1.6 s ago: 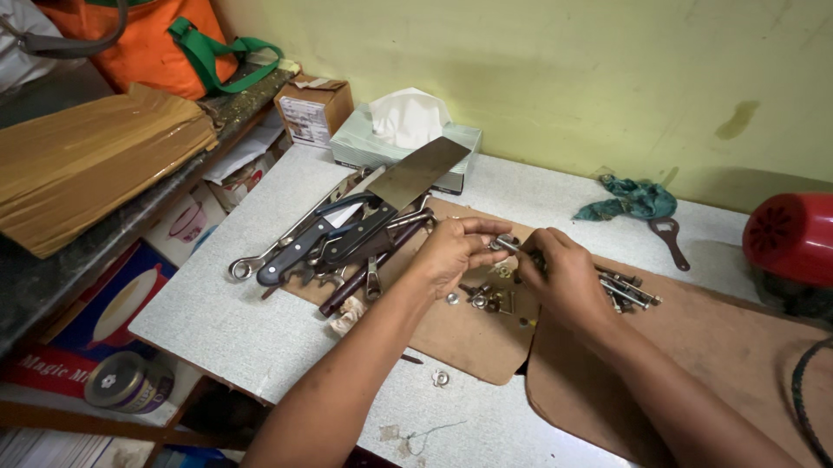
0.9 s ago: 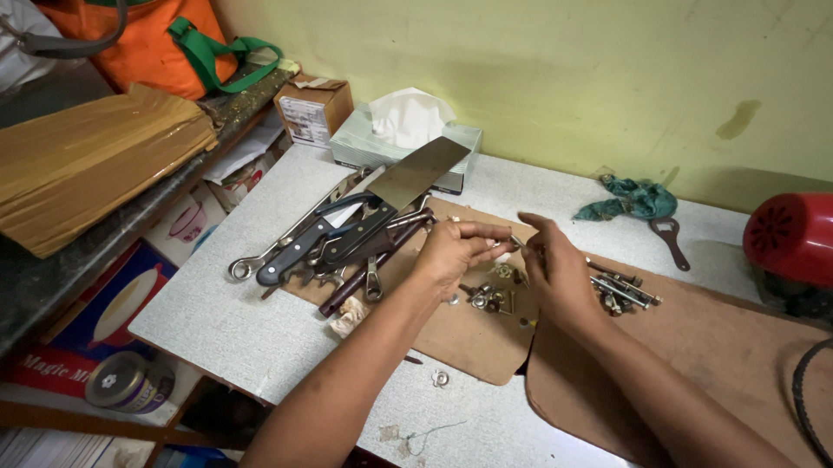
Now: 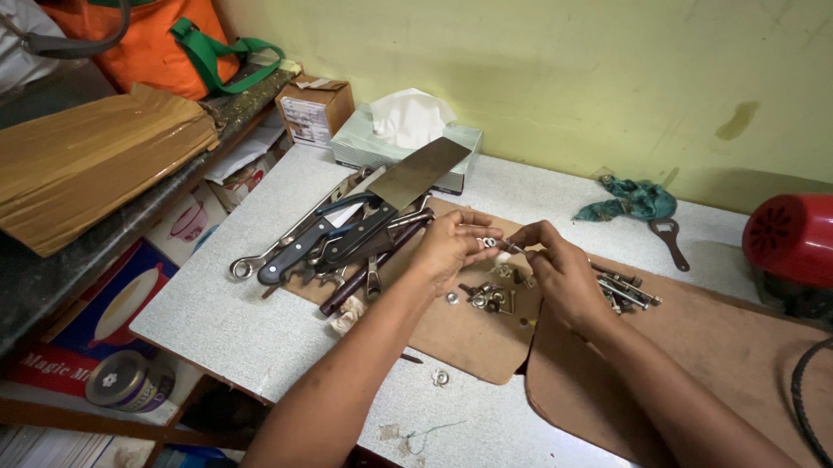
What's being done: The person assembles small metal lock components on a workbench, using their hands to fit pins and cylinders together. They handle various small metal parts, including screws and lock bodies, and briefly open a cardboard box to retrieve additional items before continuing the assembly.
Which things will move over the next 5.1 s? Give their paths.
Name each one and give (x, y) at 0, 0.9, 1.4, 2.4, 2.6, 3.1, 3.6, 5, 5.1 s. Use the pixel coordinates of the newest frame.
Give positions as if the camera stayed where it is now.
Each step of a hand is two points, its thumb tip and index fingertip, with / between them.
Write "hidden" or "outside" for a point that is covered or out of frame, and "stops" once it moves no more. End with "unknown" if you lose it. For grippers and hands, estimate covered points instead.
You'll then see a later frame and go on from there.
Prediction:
silver bolt: (513, 247) (505, 252) (506, 249) (502, 252) (503, 253) (501, 252) (511, 245) (523, 231) (515, 236)
small silver nut: (489, 242) (494, 247) (496, 242) (491, 244) (492, 244) (494, 243) hidden (459, 235) (463, 236)
left hand: (480, 243)/(487, 223) (485, 241)/(486, 190) (486, 237)/(484, 201) (486, 235)/(491, 233) (487, 234)/(490, 233) (486, 236)/(491, 232) (505, 246)/(504, 243) (460, 237)/(468, 210) (465, 230)/(471, 212)
right hand: (530, 253)/(518, 242) (523, 261)/(509, 247) (522, 260)/(512, 244) (516, 260)/(507, 243) (520, 264)/(504, 238) (514, 262)/(504, 239) (517, 255)/(524, 234) (535, 240)/(537, 244) (527, 243)/(529, 246)

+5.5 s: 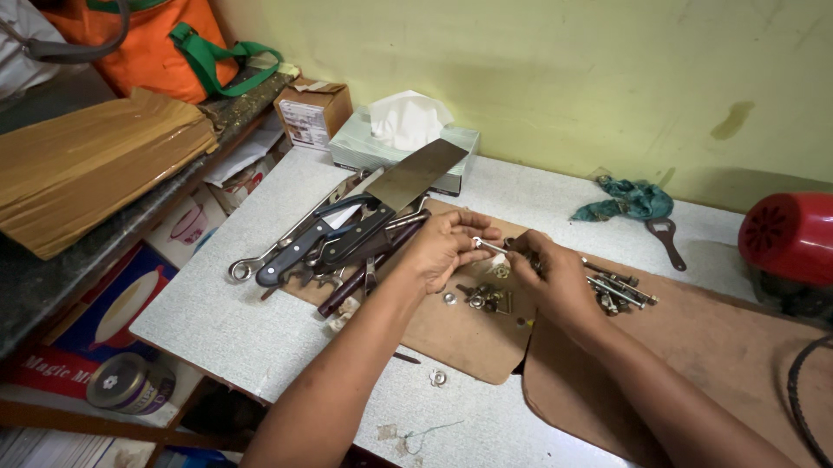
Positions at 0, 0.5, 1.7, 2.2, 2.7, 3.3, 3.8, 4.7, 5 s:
silver bolt: (496, 248) (498, 253) (508, 247) (508, 244) (504, 237) (544, 217) (541, 222) (536, 228) (533, 231)
small silver nut: (476, 242) (481, 247) (498, 241) (494, 235) (496, 228) hidden hidden hidden hidden
left hand: (474, 242)/(485, 224) (480, 244)/(491, 219) (493, 233)/(495, 217) (502, 241)/(507, 233) (496, 234)/(503, 226) (471, 262)/(468, 244) (490, 287)/(495, 247) (422, 207)/(424, 203) (423, 205)/(422, 203)
right hand: (512, 258)/(516, 250) (508, 260)/(516, 249) (513, 252)/(511, 257) (515, 254)/(515, 226) (513, 247)/(502, 244) (551, 224)/(548, 219) (550, 230)/(546, 224) (544, 237)/(544, 232) (542, 241)/(540, 235)

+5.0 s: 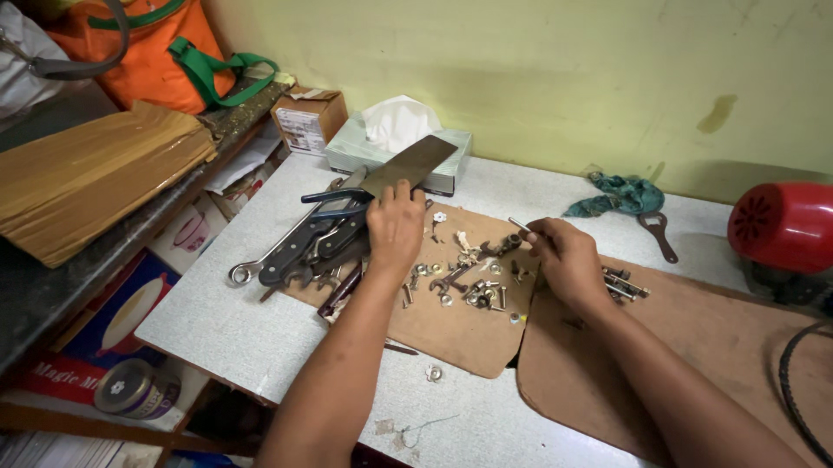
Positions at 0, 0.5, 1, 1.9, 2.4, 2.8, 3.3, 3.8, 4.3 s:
silver bolt: (522, 227) (529, 222) (553, 210) (544, 214) (545, 215) (545, 215) (544, 217) (541, 219) (565, 207)
small open-end wrench: (462, 268) (462, 268) (462, 268) (492, 249) (500, 241) stops
left hand: (414, 205)/(413, 203) (437, 239)/(446, 230) (434, 252)/(443, 250) (474, 279)/(465, 259) (475, 286)/(499, 279) (505, 303)/(517, 295) (472, 303)/(483, 297) (436, 350)/(436, 346) (442, 378)/(459, 375)
right hand: (531, 236)/(529, 231) (536, 231)/(534, 229) (558, 218)/(553, 217) (550, 223)/(546, 222) (552, 224)/(548, 223) (552, 224)/(548, 223) (550, 224)/(546, 222) (547, 228)/(547, 224) (572, 216)/(565, 215)

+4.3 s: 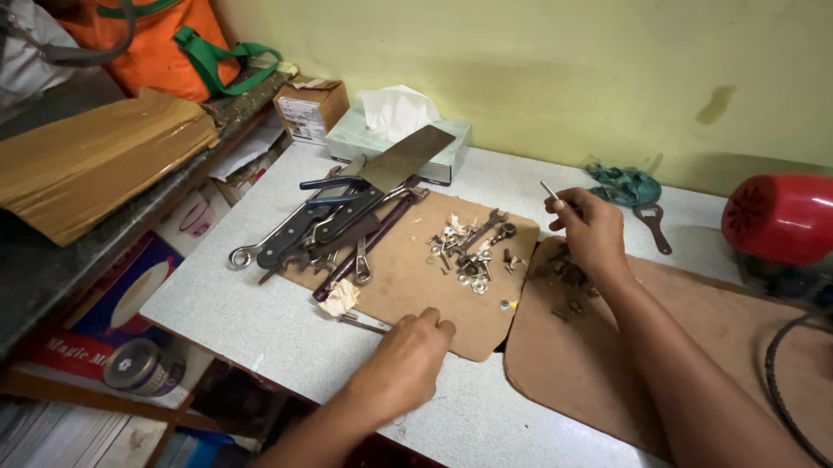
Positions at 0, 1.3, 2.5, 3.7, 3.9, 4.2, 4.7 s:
silver bolt: (552, 194) (594, 190) (603, 186) (571, 199) (559, 201) stops
long thin silver bolt: hidden (604, 271) (604, 271) (572, 248) (569, 235) (560, 219) (554, 221)
left hand: (423, 353)/(439, 351) (520, 289)/(524, 277) (572, 259)/(575, 253) (547, 231)/(551, 224) (544, 217)/(548, 211) (550, 209)/(549, 201) (546, 200)/(542, 216)
right hand: (558, 203)/(552, 201) (599, 200)/(592, 203) (616, 193)/(603, 205) (577, 209)/(567, 220) (560, 209)/(556, 223) (560, 212)/(559, 218) (552, 210)/(559, 218)

